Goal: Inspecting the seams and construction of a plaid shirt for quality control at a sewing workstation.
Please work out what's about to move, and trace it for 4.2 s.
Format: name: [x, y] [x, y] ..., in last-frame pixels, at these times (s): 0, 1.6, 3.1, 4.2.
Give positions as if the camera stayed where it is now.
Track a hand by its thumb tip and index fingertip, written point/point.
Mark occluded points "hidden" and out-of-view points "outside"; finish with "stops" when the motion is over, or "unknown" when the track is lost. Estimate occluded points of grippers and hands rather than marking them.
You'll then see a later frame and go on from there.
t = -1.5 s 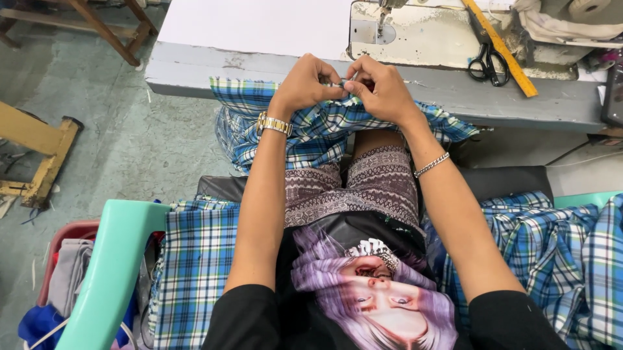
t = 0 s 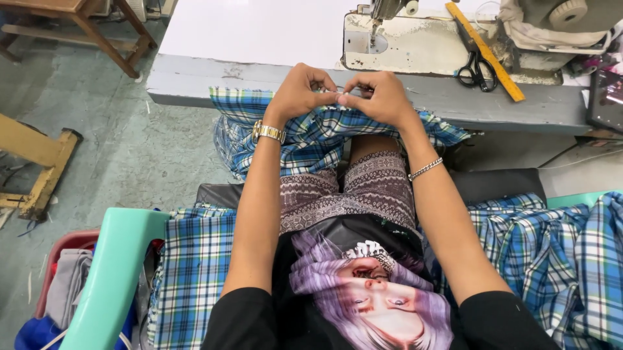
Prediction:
blue plaid shirt: [326, 124] [423, 124] [348, 153] [357, 151]
red-handled thread snips: [356, 90] hidden [379, 94] [394, 59]
left hand: [347, 95]/[335, 102] outside [292, 80]/[291, 73] [358, 97]/[354, 85]

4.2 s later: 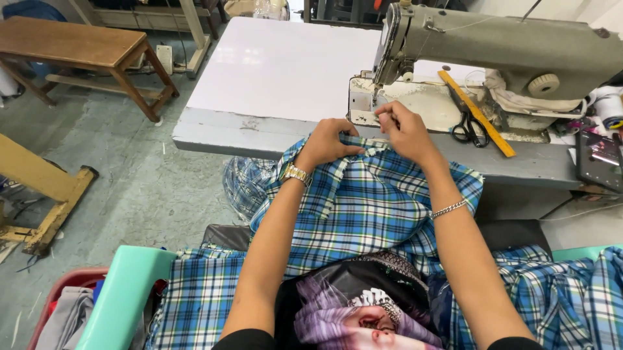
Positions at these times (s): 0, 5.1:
red-handled thread snips: [393, 120] [399, 132]
right hand: [381, 116]/[376, 115] outside

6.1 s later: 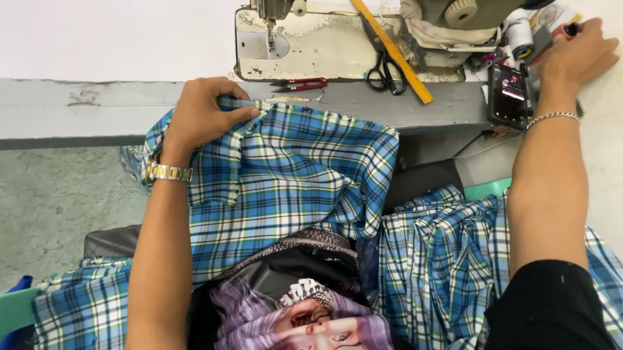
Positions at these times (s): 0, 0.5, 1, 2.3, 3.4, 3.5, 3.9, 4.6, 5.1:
blue plaid shirt: [282, 175] [278, 183] [258, 187] [264, 184] [266, 186] [267, 189] [263, 182] [266, 178] [267, 178]
red-handled thread snips: [300, 86] [300, 86] [291, 80] [278, 106] [279, 110] [280, 108] [283, 113] [253, 77] [261, 91]
red plastic thread cone: [565, 33] [558, 46] hidden hidden hidden hidden hidden hidden hidden
left hand: [260, 109]/[251, 106] [261, 108]/[252, 106] [255, 116]/[248, 116] [253, 111]/[248, 118] [266, 123]/[243, 126] [267, 124]/[242, 126] [250, 105]/[239, 117] [242, 105]/[240, 113] [239, 101]/[238, 115]
right hand: [564, 37]/[577, 34] [447, 50]/[441, 50] [295, 84]/[302, 89] [267, 93]/[298, 119] [278, 103]/[285, 121] [279, 100]/[284, 119] [272, 115]/[287, 123] [251, 71]/[262, 81] [256, 84]/[270, 98]

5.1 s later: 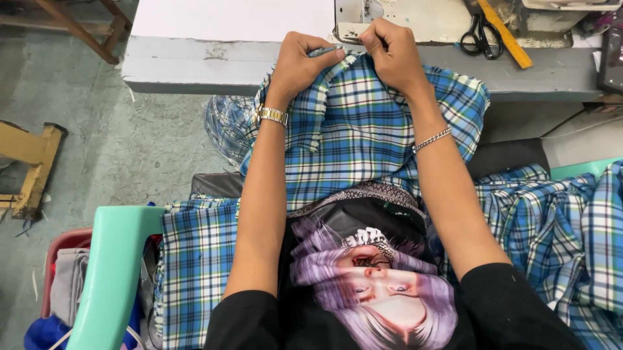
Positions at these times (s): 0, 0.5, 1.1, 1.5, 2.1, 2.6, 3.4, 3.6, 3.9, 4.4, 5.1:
red-handled thread snips: [366, 41] [359, 47] [358, 46] [361, 46] [362, 48] stops
left hand: [345, 50]/[340, 65] [345, 51]/[340, 65] [345, 50]/[343, 61] [345, 49]/[343, 57] [347, 54]/[344, 52] [347, 57]/[343, 55] [346, 62]/[342, 61] [346, 60]/[342, 59] [349, 59]/[345, 54] [347, 58]/[344, 64] [346, 57]/[345, 59]
right hand: [362, 34]/[368, 51] [353, 45]/[361, 54] [354, 43]/[363, 55] [354, 44]/[362, 55] [353, 41]/[362, 56] [352, 41]/[361, 55] [349, 45]/[357, 56] [350, 45]/[357, 57] [351, 44]/[358, 57] [351, 50]/[360, 61] [351, 50]/[361, 61]

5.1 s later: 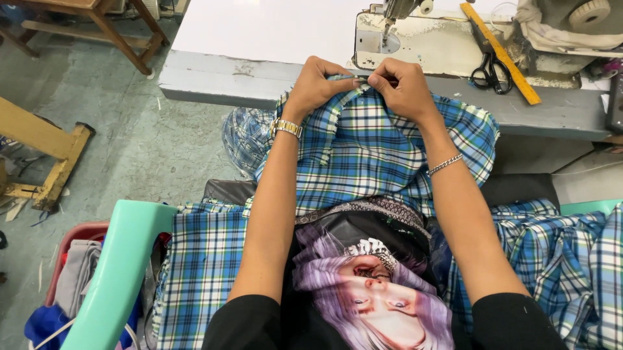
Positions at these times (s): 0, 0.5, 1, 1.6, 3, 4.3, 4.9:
blue plaid shirt: [370, 148] [371, 148] [370, 148] [369, 147] [343, 148] [371, 150] [371, 150]
left hand: [362, 82]/[360, 84] [362, 84]/[359, 89] [364, 86]/[352, 97] [365, 85]/[351, 99] [357, 94]/[361, 91] [374, 85]/[355, 99] [375, 83]/[349, 97]
right hand: [367, 76]/[375, 87] [367, 77]/[375, 88] [365, 78]/[375, 89] [365, 77]/[376, 90] [327, 81]/[332, 87] [366, 79]/[376, 88] [368, 76]/[380, 88]

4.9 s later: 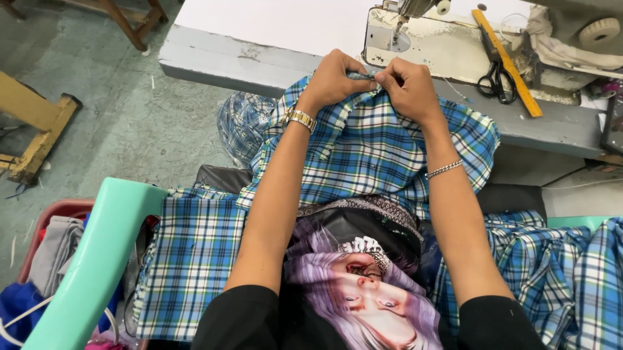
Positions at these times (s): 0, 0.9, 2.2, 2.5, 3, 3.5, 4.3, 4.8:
left hand: [380, 81]/[353, 93] [369, 84]/[364, 88] [368, 80]/[330, 85] [365, 82]/[358, 85] [365, 82]/[356, 87] [368, 85]/[363, 88] [367, 82]/[360, 88] [363, 74]/[327, 82]

